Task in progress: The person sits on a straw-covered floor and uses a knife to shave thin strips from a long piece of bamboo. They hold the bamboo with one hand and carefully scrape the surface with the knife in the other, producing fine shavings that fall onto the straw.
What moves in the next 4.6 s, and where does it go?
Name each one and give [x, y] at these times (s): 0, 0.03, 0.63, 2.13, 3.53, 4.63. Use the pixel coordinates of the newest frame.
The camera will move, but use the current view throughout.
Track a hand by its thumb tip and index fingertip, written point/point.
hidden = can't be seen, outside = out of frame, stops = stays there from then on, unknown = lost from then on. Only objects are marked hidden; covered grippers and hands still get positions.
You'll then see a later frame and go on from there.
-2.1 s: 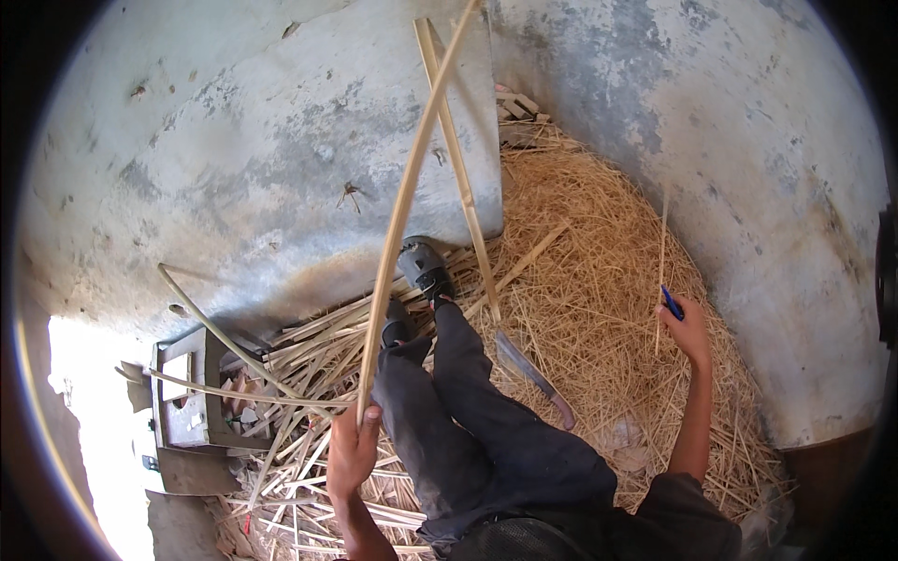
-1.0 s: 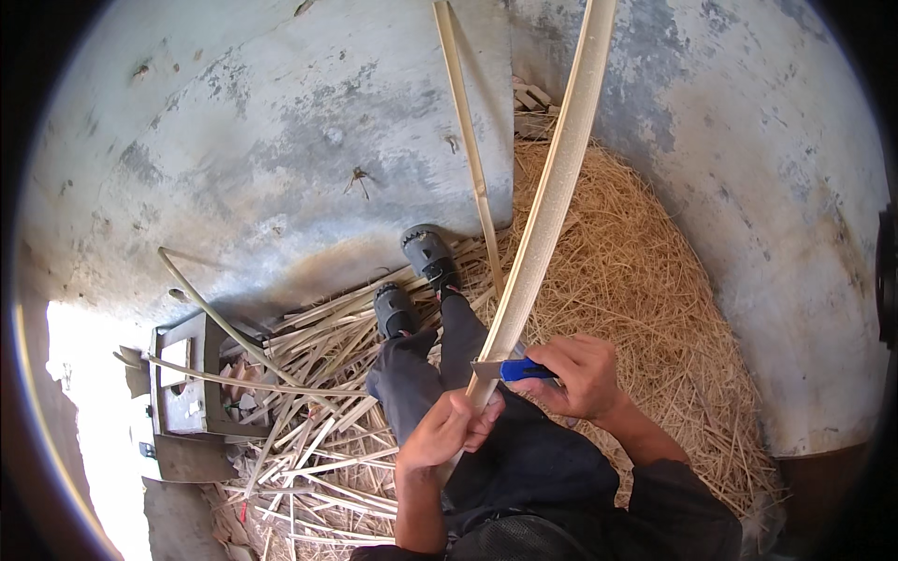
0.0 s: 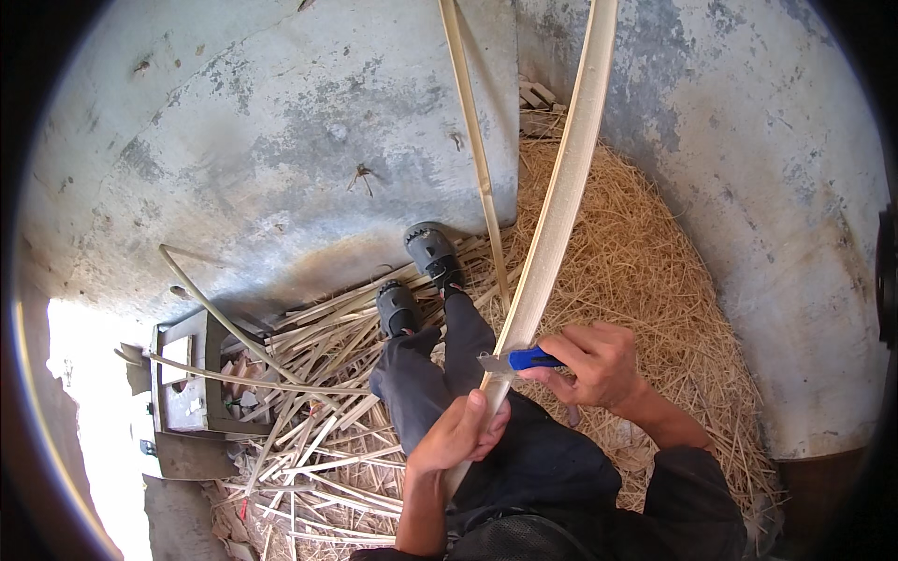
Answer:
long split bamboo strip: [556, 227] [555, 227] [551, 238] [523, 317] [578, 240] [560, 268]
blue utility knife: [528, 359] [527, 359] [528, 357] [680, 246] [550, 375] [554, 342]
left hand: [473, 386]/[494, 429] [473, 386]/[494, 429] [474, 401]/[486, 442] [436, 460]/[446, 491] [523, 399]/[499, 401] [510, 401]/[499, 414]
right hand: [523, 375]/[545, 350] [524, 376]/[546, 351] [523, 370]/[547, 350] [677, 242]/[673, 246] [535, 391]/[550, 364] [545, 352]/[558, 333]

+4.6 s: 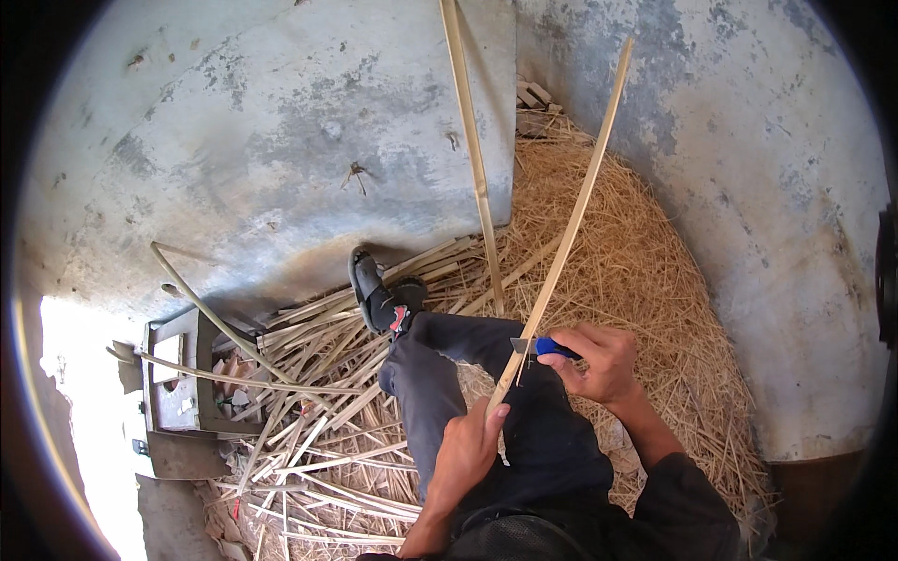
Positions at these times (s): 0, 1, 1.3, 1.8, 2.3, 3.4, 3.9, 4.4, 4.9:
long split bamboo strip: [556, 272] [563, 281] [563, 296] [551, 337] [503, 315] [587, 290] [524, 244] [556, 238] [560, 234]
blue utility knife: [549, 346] [576, 316] [582, 318] [618, 238] [684, 236] [637, 291] [596, 337] [624, 333] [622, 329]
left hand: [504, 405]/[493, 417] [507, 390]/[517, 385] [511, 402]/[505, 402] [486, 444]/[484, 447] [448, 429]/[468, 443] [491, 430]/[496, 423] [461, 401]/[473, 420] [477, 390]/[493, 411] [494, 387]/[505, 389]
right hand: [540, 357]/[553, 337] [564, 326]/[578, 308] [578, 318]/[590, 303] [611, 240]/[619, 230] [672, 227]/[680, 233] [603, 276]/[598, 289] [580, 343]/[593, 346] [607, 335]/[610, 334] [608, 336]/[613, 318]

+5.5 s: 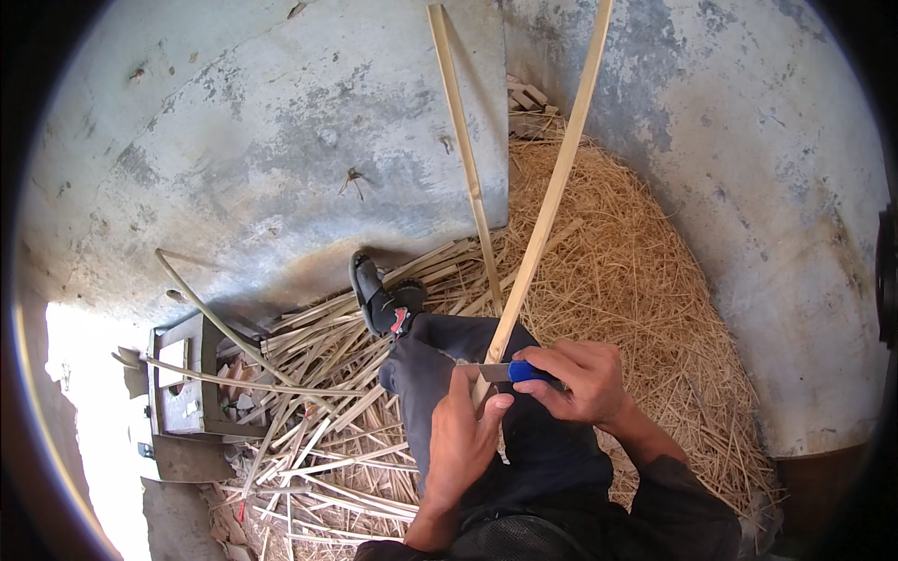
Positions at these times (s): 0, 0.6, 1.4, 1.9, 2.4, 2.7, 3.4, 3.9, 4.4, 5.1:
long split bamboo strip: [542, 236] [552, 238] [556, 235] [559, 246] [550, 262] [558, 291] [580, 262] [551, 300] [536, 338] [555, 365]
blue utility knife: [523, 372] [560, 326] [527, 364] [532, 363] [539, 349] [593, 278] [596, 285] [586, 277] [598, 233] [680, 210]
left hand: [512, 390]/[484, 377] [504, 392]/[482, 388] [491, 392]/[494, 403] [493, 400]/[490, 411] [485, 412]/[483, 418] [488, 434]/[485, 439] [512, 396]/[518, 402] [490, 423]/[492, 433] [482, 449]/[484, 458] [467, 483]/[457, 493]
right hand: [516, 386]/[523, 357] [546, 340]/[560, 314] [517, 379]/[534, 354] [525, 376]/[537, 351] [530, 362]/[546, 339] [575, 293]/[588, 276] [585, 295]/[599, 277] [578, 284]/[589, 270] [592, 234]/[597, 225] [667, 200]/[676, 203]

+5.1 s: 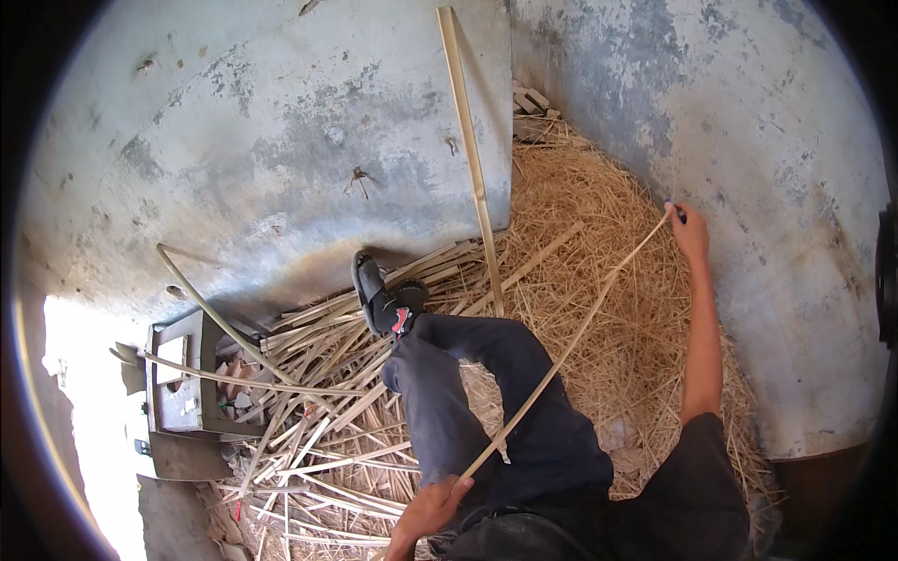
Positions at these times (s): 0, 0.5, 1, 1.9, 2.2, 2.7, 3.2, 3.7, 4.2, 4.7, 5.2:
long split bamboo strip: [557, 365] [538, 329] [578, 279] [535, 278] [534, 277] [576, 276] [570, 254] [573, 245] [563, 237] stops
blue utility knife: [679, 213] [646, 300] [607, 316] [567, 265] [564, 265] [592, 285] [610, 304] [536, 377] [531, 377] [548, 352] [543, 363]
left hand: [469, 482]/[459, 492] [465, 421]/[487, 450] [494, 379]/[531, 402] [624, 430]/[621, 391] [609, 413]/[613, 385] [513, 399]/[503, 374] [523, 396]/[520, 375] [537, 394]/[521, 362] [534, 384]/[512, 357] [522, 379]/[506, 366] [518, 377]/[502, 373]
right hand: [667, 203]/[675, 206] [638, 303]/[646, 301] [631, 297]/[591, 289] [557, 257]/[521, 257] [556, 257]/[519, 257] [603, 256]/[562, 251] [611, 310]/[595, 296] [531, 391]/[535, 363] [527, 388]/[533, 362] [540, 361]/[549, 338] [535, 375]/[544, 350]

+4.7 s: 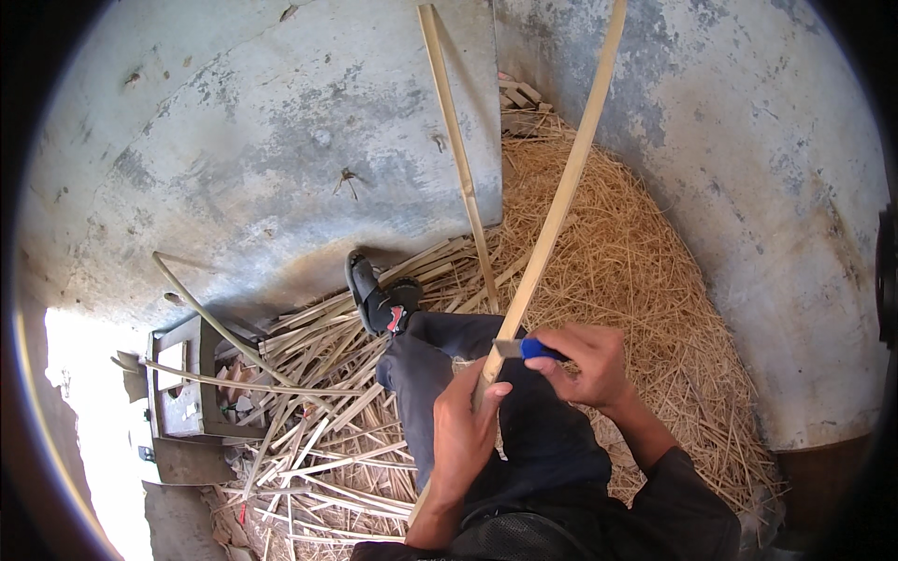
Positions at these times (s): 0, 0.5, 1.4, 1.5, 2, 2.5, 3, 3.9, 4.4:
long split bamboo strip: [551, 231] [550, 231] [555, 226] [555, 227] [551, 279] [555, 257] [551, 281] [537, 331] [521, 309]
blue utility knife: [535, 349] [530, 361] [527, 355] [528, 355] [574, 295] [550, 326] [560, 325] [645, 187] [659, 220]
left hand: [508, 377]/[493, 364] [504, 375]/[490, 371] [500, 375]/[484, 378] [499, 376]/[484, 379] [495, 402]/[481, 405] [494, 383]/[498, 369] [504, 391]/[494, 387] [477, 438]/[470, 442] [462, 404]/[496, 428]
right hand: [527, 358]/[535, 335] [522, 373]/[531, 347] [522, 366]/[531, 342] [522, 366]/[531, 342] [555, 313]/[566, 295] [544, 337]/[554, 316] [561, 324]/[575, 305] [638, 184]/[644, 183] [648, 218]/[644, 225]

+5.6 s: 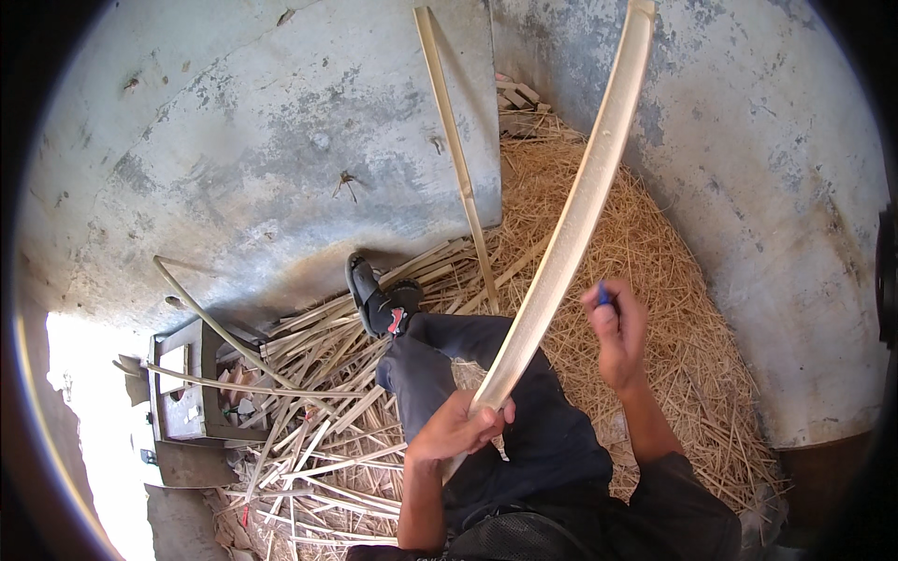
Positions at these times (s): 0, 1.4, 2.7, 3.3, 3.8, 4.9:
long split bamboo strip: [570, 247] [555, 232] [541, 312] [539, 356] [513, 317] [579, 264]
blue utility knife: [603, 296] [530, 357] [585, 277] [638, 210] [624, 247] [594, 302]
left hand: [493, 412]/[511, 418] [505, 373]/[494, 375] [485, 426]/[473, 430] [473, 468]/[460, 476] [450, 418]/[479, 451] [504, 372]/[532, 381]
right hand: [592, 309]/[585, 291] [522, 372]/[535, 345] [570, 292]/[578, 278] [630, 206]/[634, 209] [622, 247]/[616, 252] [560, 310]/[562, 309]

